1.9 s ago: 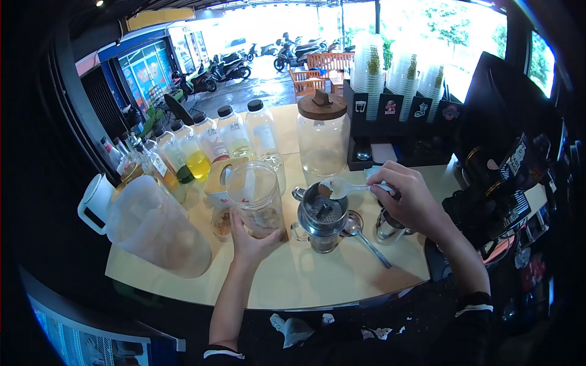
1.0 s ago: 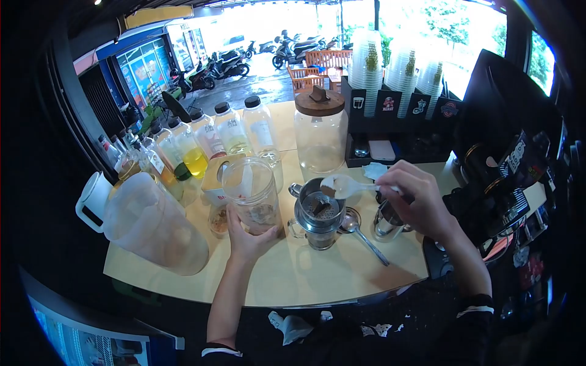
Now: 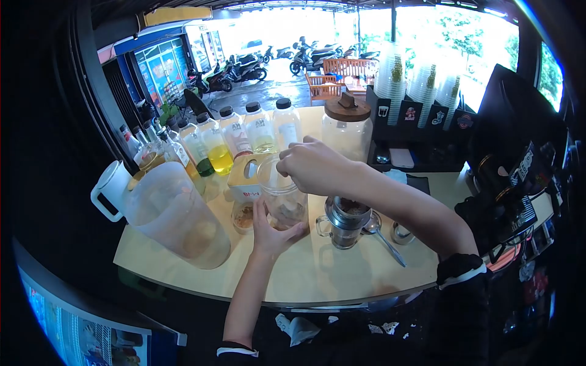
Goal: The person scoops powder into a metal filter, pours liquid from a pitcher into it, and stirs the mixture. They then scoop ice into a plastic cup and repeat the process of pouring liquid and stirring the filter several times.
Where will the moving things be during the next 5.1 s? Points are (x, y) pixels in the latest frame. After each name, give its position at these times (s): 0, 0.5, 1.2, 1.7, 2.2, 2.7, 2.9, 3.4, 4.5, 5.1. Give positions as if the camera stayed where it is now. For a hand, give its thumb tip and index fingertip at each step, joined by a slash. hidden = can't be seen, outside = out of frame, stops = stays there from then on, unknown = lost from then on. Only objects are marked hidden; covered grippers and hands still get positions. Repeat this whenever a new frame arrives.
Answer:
small steel pitcher: (402, 233) (402, 233) (412, 222) (406, 177) (386, 165) (389, 163) (392, 162) (391, 160) (384, 163) (396, 161)
left hand: (301, 224)/(269, 192) (286, 219)/(248, 201) (349, 223)/(318, 175) (349, 225)/(333, 192) stops
right hand: (294, 170)/(293, 172) (401, 172)/(400, 159) (427, 215)/(425, 223) (416, 157)/(423, 163) (383, 144)/(401, 145) (384, 141)/(405, 142) (387, 140)/(408, 142) (386, 138)/(403, 139) (378, 142)/(394, 142) (390, 140)/(407, 141)

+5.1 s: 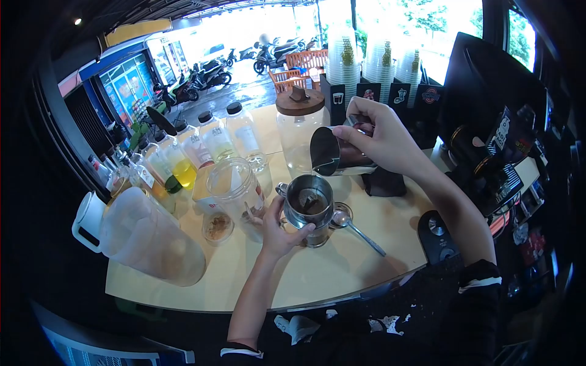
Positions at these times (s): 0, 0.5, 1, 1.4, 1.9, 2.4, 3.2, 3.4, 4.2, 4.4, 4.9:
small steel pitcher: (342, 152) (338, 160) (329, 155) (343, 155) (376, 186) (382, 203) stops
metal spoon: (362, 233) (362, 233) (362, 233) (362, 233) (362, 233) (362, 233) (366, 199) (367, 186) (324, 195) (322, 201) (325, 202)
right hand: (335, 130)/(356, 127) (336, 135)/(353, 131) (325, 130)/(344, 128) (343, 133)/(362, 131) (389, 167)/(398, 175) (400, 190)/(403, 198) (384, 227)/(388, 224) (398, 208)/(397, 198) (341, 212)/(339, 200) (339, 220)/(340, 210) (330, 211)/(320, 194)

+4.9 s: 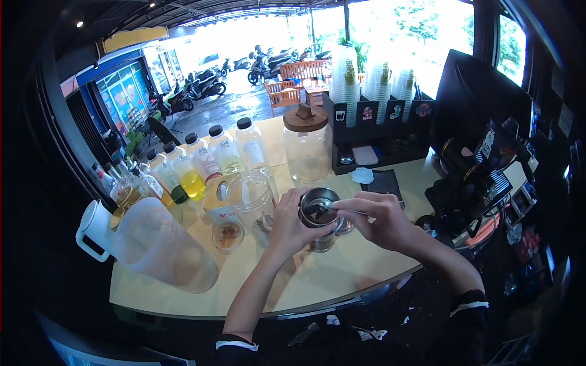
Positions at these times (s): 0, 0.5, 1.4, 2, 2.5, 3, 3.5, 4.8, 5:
metal spoon: (341, 210) (338, 204) (351, 189) (359, 178) (370, 175) (367, 180) (371, 181) (355, 182) (353, 187)
metal coffee drip filter: (320, 209) (320, 206) (315, 199) (320, 201) (327, 201) (329, 201) (325, 202) (317, 207) (320, 208)
left hand: (332, 224)/(312, 187) (325, 225)/(316, 181) (318, 219)/(315, 176) (320, 221)/(323, 176) (328, 223)/(331, 175) (331, 220)/(331, 176) (329, 223)/(329, 180) (329, 224)/(312, 182) (336, 217)/(318, 174)
right hand: (344, 217)/(336, 203) (354, 219)/(345, 205) (361, 179)/(350, 183) (365, 162)/(355, 176) (368, 165)/(360, 176) (365, 167)/(357, 178) (373, 163)/(362, 177) (352, 183)/(348, 181) (347, 192)/(344, 185)

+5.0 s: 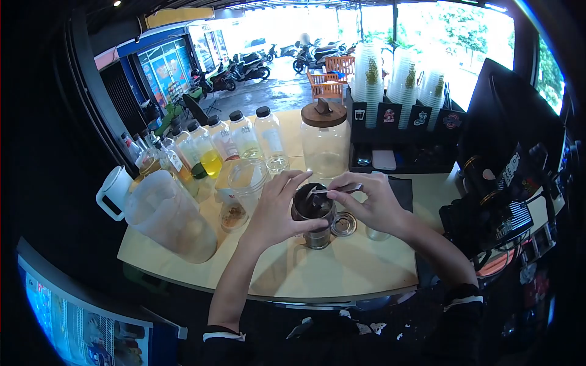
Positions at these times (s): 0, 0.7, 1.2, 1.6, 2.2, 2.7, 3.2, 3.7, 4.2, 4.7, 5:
small steel pitcher: (379, 229) (383, 220) (383, 209) (358, 179) (335, 175) (340, 175) (347, 171) (348, 170) (339, 174) (344, 181) (344, 181)
metal spoon: (331, 190) (298, 173) (280, 178) (277, 181) (281, 178) (279, 177) (279, 183) (276, 194) stops
left hand: (322, 217)/(310, 171) (300, 173)/(297, 167) (285, 175)/(279, 168) (282, 178)/(276, 170) (285, 176)/(278, 168) (282, 176)/(278, 170) (279, 180)/(279, 175) (278, 195)/(278, 189) (276, 195)/(276, 190) stops
right hand: (330, 194)/(331, 187) (405, 213)/(403, 210) (400, 202)/(401, 209) (373, 159)/(380, 167) (334, 155)/(347, 155) (343, 154)/(354, 154) (348, 149)/(359, 148) (349, 148)/(360, 147) (340, 153)/(350, 151) (344, 159)/(358, 160) (343, 158)/(356, 159)

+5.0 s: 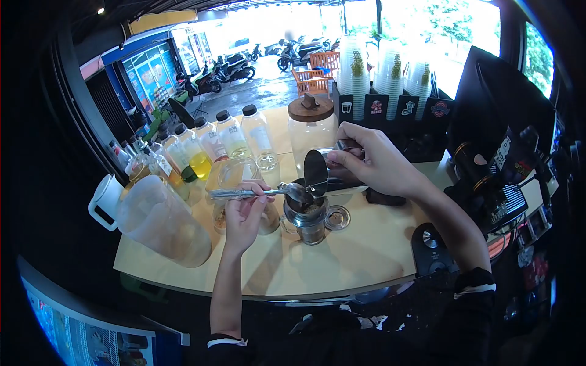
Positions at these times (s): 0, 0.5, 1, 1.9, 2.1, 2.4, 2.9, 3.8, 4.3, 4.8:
small steel pitcher: (334, 172) (330, 169) (330, 168) (318, 164) (324, 161) (337, 163) (341, 170) (374, 196) (370, 207) (367, 210)
metal spoon: (263, 192) (263, 194) (262, 193) (245, 191) (246, 190) (249, 189) (252, 189) (261, 187) (271, 186) (294, 198)
left hand: (264, 195)/(263, 190) (264, 197)/(262, 191) (259, 194)/(257, 189) (245, 194)/(244, 188) (248, 193)/(246, 187) (251, 191)/(249, 186) (254, 190)/(252, 185) (266, 189)/(262, 182) (275, 185)/(273, 180) (303, 199)/(299, 186)
right hand: (332, 150)/(346, 150) (327, 148)/(343, 148) (328, 149)/(345, 147) (315, 147)/(329, 144) (321, 145)/(334, 143) (336, 146)/(351, 145) (343, 153)/(357, 152) (386, 180)/(390, 185) (388, 198)/(390, 201) (304, 219)/(296, 178)

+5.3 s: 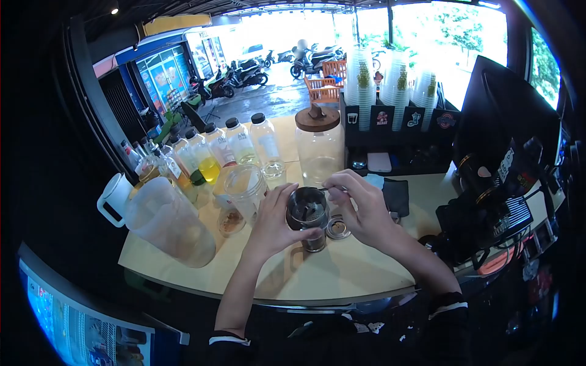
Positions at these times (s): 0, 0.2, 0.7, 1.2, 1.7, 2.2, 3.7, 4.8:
metal spoon: (328, 189) (326, 197) (327, 203) (333, 194) (332, 195) (332, 192) (322, 194) (357, 230)
left hand: (315, 229)/(296, 184) (317, 227)/(299, 185) (307, 225)/(304, 180) (305, 225)/(309, 183) (305, 224)/(308, 183) (307, 225)/(309, 185) (306, 227)/(308, 184) (307, 214)/(298, 170)
right hand: (331, 192)/(327, 183) (335, 201)/(331, 192) (349, 198)/(340, 196) (348, 181)/(337, 184) (350, 173)/(340, 178) (345, 169)/(338, 175) (326, 174)/(322, 177) (370, 237)/(365, 233)

